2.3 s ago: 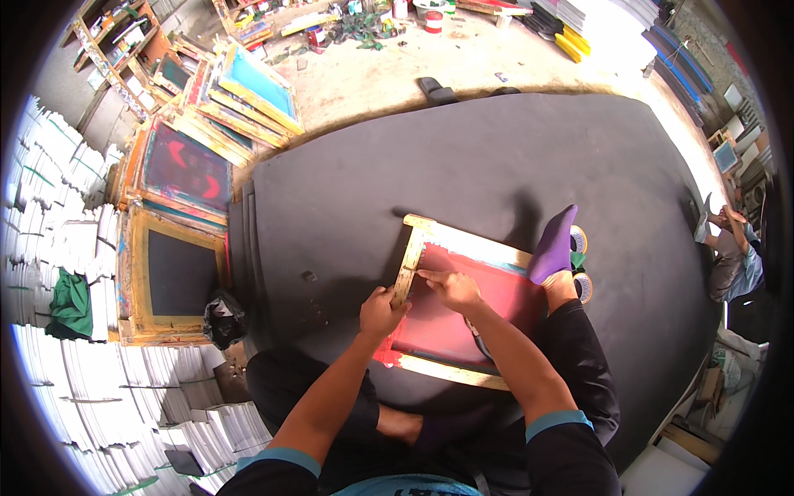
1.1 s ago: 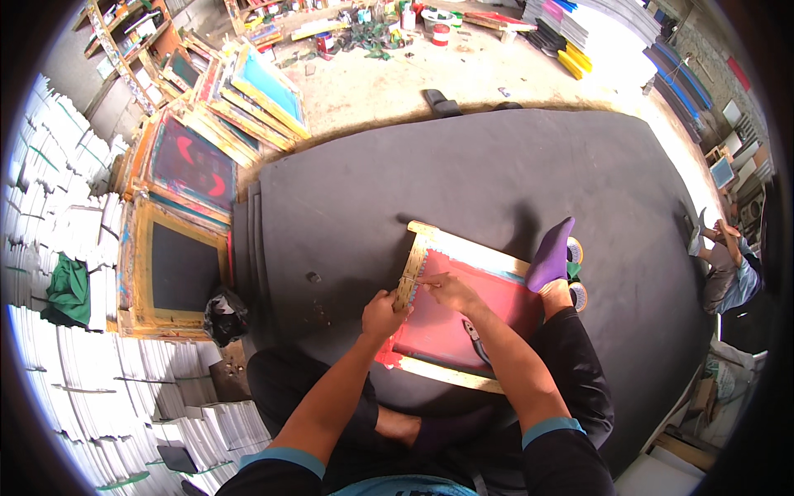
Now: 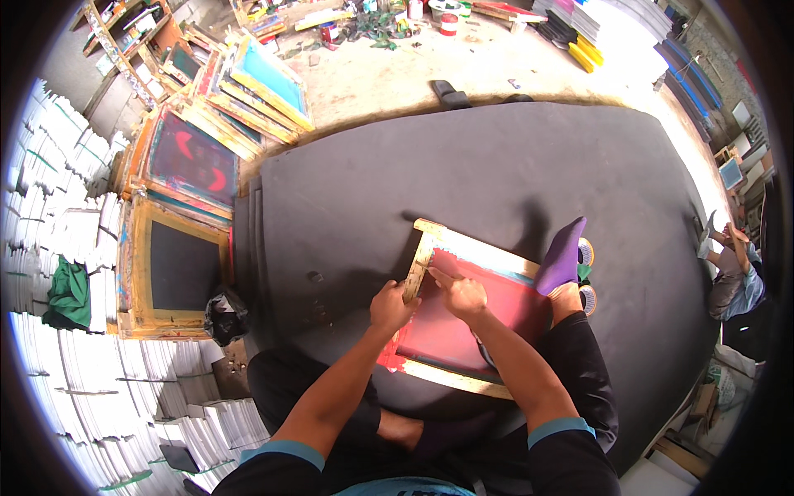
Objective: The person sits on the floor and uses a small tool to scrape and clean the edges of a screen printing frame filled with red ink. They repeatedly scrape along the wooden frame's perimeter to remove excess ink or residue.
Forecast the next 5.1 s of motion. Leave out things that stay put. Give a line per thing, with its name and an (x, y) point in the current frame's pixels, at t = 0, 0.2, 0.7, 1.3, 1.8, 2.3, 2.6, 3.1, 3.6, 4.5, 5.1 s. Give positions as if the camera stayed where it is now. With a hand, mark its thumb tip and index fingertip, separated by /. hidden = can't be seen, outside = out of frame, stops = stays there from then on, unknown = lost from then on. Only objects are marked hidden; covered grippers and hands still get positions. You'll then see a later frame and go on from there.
small thin scraping tool: (438, 277) (439, 274) (438, 274) (439, 286) (443, 265) stops
right hand: (442, 285)/(435, 273) (441, 282)/(435, 269) (440, 278)/(431, 267) (440, 276)/(432, 272) (445, 273)/(441, 260) (444, 275)/(439, 264) (444, 274)/(438, 263) (446, 273)/(441, 262) (444, 267)/(440, 256) stops

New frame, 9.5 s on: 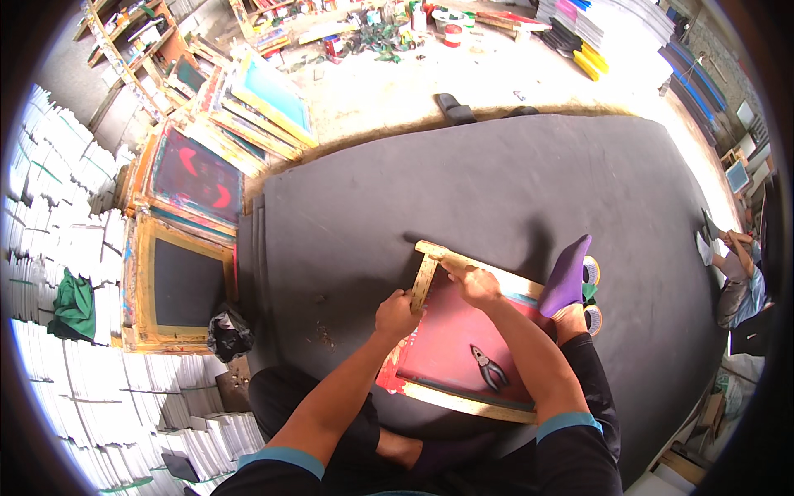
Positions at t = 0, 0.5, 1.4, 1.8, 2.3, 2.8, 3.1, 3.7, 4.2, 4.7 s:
small thin scraping tool: (450, 269) (449, 269) (451, 269) (450, 278) (446, 278) (451, 276) (448, 277) (446, 272) (454, 276) (447, 285)
right hand: (455, 277)/(451, 264) (450, 277)/(445, 265) (447, 268)/(441, 266) (452, 284)/(449, 271) (453, 286)/(451, 274) (453, 286)/(449, 270) (448, 284)/(447, 273) (448, 280)/(444, 267) (453, 270)/(448, 276) (451, 293)/(448, 279)

